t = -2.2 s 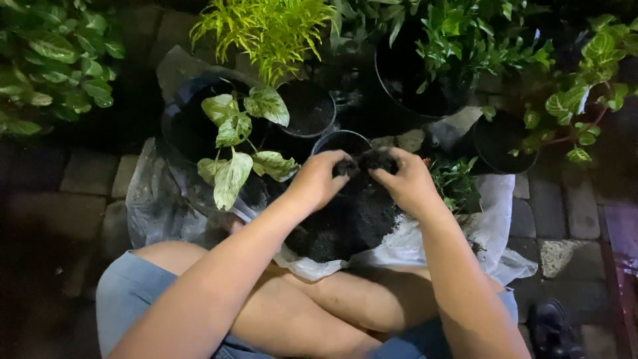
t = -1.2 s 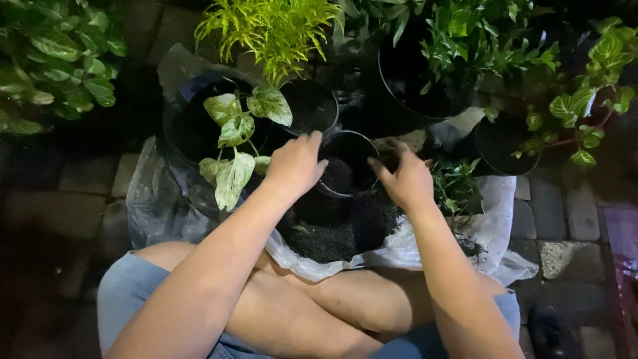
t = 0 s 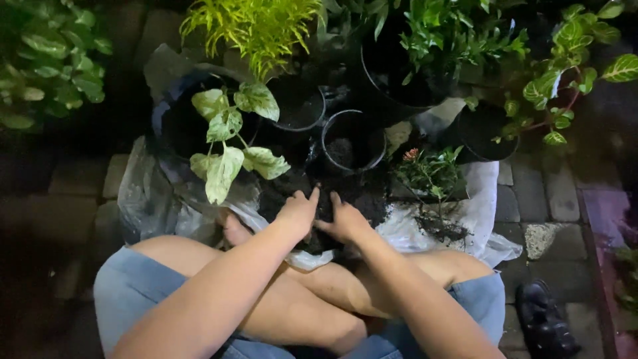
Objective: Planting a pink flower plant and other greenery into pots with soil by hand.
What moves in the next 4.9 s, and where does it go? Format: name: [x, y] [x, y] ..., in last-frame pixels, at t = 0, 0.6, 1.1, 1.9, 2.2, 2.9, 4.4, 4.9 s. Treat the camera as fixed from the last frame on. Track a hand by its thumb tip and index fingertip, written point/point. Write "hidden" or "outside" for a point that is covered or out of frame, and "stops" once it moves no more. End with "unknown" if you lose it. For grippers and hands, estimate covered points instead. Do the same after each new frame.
dark potting soil: [324, 209] [330, 186] [326, 204] [317, 196] [321, 174] [317, 209] [303, 198] [309, 195]
left hand: [308, 230]/[315, 188] [316, 195]/[316, 165] [307, 204]/[306, 173] [305, 217]/[302, 176] [306, 185]/[311, 168] [301, 225]/[297, 168] [298, 226]/[283, 180] [302, 208]/[304, 182]
right hand: [316, 225]/[335, 196] [336, 203]/[342, 174] [344, 207]/[343, 179] [321, 216]/[324, 185] [332, 191]/[334, 170] [315, 223]/[336, 188] [302, 214]/[304, 164] [317, 213]/[312, 181]

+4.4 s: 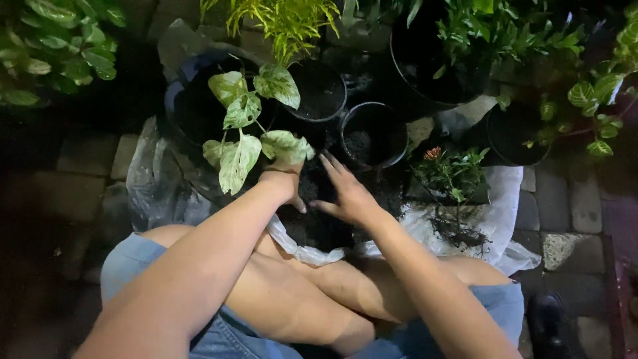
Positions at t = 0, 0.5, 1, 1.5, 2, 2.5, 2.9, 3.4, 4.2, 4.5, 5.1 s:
dark potting soil: [317, 189] [322, 186] [348, 156] [348, 175] [329, 195] [342, 177] [346, 170] [329, 199] [329, 199] [332, 200] [317, 194]
left hand: [309, 217]/[296, 168] [314, 198]/[316, 171] [335, 166]/[342, 126] [330, 200]/[331, 149] [313, 226]/[306, 168] [327, 186]/[330, 158] [342, 174]/[339, 147] [289, 238]/[288, 224] [306, 208]/[296, 177] [311, 232]/[313, 162] [287, 195]/[286, 190]
right hand: [315, 206]/[320, 153] [328, 205]/[326, 171] [352, 171]/[353, 141] [361, 186]/[364, 159] [323, 223]/[349, 193] [360, 199]/[354, 171] [359, 181]/[356, 157] [350, 255]/[352, 247] [366, 242]/[357, 234] [352, 247]/[349, 234] [332, 247]/[308, 219]

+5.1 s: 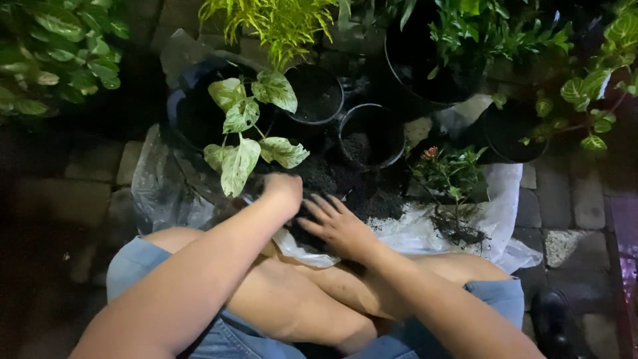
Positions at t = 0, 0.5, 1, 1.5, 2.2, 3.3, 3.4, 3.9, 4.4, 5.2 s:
small black plastic pot: [372, 137] [372, 137] [372, 137] [372, 137] [372, 137] [372, 137] [372, 137] [372, 137] [380, 146] [382, 149]
dark potting soil: [317, 194] [320, 194] [334, 203] [337, 183] [396, 111] [407, 88] [409, 91] [350, 208] stops
left hand: [287, 195]/[286, 191] [308, 209]/[314, 151] [338, 172]/[316, 154] [331, 173]/[325, 166] [383, 110]/[379, 107] [395, 97]/[388, 90] [395, 90]/[388, 89] [364, 128]/[358, 96] [350, 147]/[350, 117] [347, 151]/[349, 119]
right hand: [333, 246]/[309, 219] [339, 206]/[326, 191] [333, 187]/[360, 176] [338, 181]/[350, 176] [382, 116]/[393, 108] [403, 112]/[410, 88] [407, 109]/[413, 86] [403, 136]/[422, 131] [404, 164]/[414, 140] [402, 169]/[416, 138]

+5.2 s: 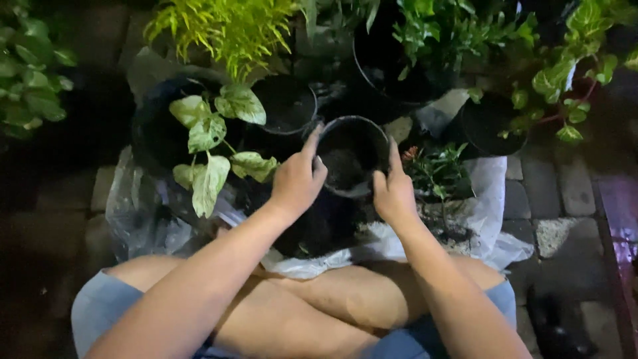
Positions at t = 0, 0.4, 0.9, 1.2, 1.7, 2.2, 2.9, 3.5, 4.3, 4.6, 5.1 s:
small black plastic pot: [353, 157] [341, 162] [336, 174] [340, 166] [348, 154] [341, 169] stops
left hand: [316, 163]/[316, 129] [310, 159]/[309, 138] [303, 168]/[306, 143] [316, 167]/[304, 137] [315, 158]/[312, 125] [311, 171]/[310, 143] [308, 170]/[304, 139] [311, 164]/[301, 137] [306, 165]/[304, 133] [306, 169]/[302, 139] [310, 174]/[305, 142]
right hand: [376, 174]/[387, 143] [363, 180]/[377, 154] [361, 166]/[381, 154] [371, 175]/[383, 141] [372, 169]/[386, 132] [368, 183]/[374, 150] [363, 176]/[372, 145] [364, 165]/[371, 147] [360, 169]/[366, 148] [363, 175]/[370, 149] [355, 172]/[366, 146]

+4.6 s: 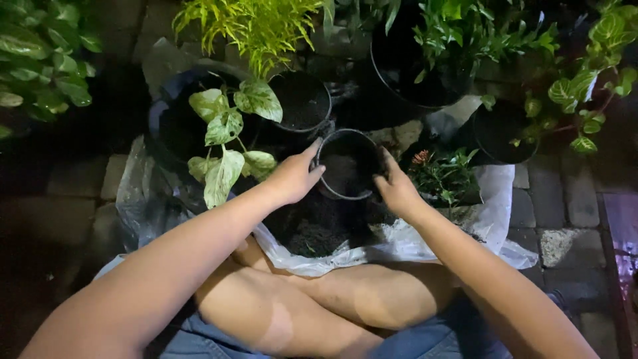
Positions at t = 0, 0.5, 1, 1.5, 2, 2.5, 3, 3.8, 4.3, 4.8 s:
small black plastic pot: [350, 165] [352, 166] [349, 179] [358, 159] [375, 150] [368, 151] stops
dark potting soil: [319, 226] [319, 226] [319, 226] [319, 226] [319, 226] [319, 226] [319, 224] [295, 210] [304, 217] [319, 213]
left hand: [320, 168]/[317, 138] [324, 173]/[320, 142] [324, 180]/[314, 156] [330, 172]/[326, 140] [313, 166]/[311, 144] [301, 172]/[287, 172] [305, 190]/[294, 171] [295, 176]/[282, 175] [308, 191]/[297, 182] [324, 190]/[307, 176]
right hand: [375, 177]/[384, 152] [368, 174]/[379, 149] [376, 180]/[381, 166] [384, 172]/[388, 158] [397, 165]/[396, 160] [391, 156]/[399, 156] [354, 241]/[365, 208] [283, 201]/[294, 170] [319, 233]/[315, 200] [319, 207]/[339, 188]

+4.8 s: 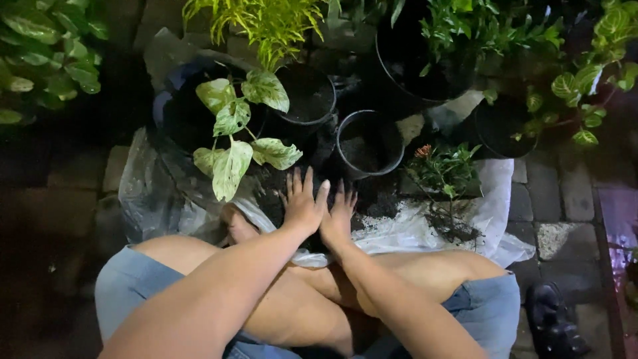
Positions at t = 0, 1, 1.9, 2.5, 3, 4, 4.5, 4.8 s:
small black plastic pot: [370, 144] [370, 144] [370, 144] [370, 144] [370, 144] [357, 162] [363, 163] [365, 165]
dark potting soil: [324, 204] [361, 154] [402, 109] [413, 102] [345, 216] stops
left hand: [327, 183]/[310, 169] [353, 156]/[341, 140] [378, 112]/[370, 97] [382, 112]/[386, 96] [351, 142]/[339, 121] [332, 165]/[329, 135] [335, 163]/[333, 132] [338, 168]/[339, 138]
right hand: [321, 200]/[342, 181] [339, 162]/[358, 146] [389, 131]/[393, 116] [402, 124]/[408, 101] [404, 135]/[420, 119] [389, 173]/[398, 154] [391, 174]/[402, 150] [391, 178]/[400, 157]

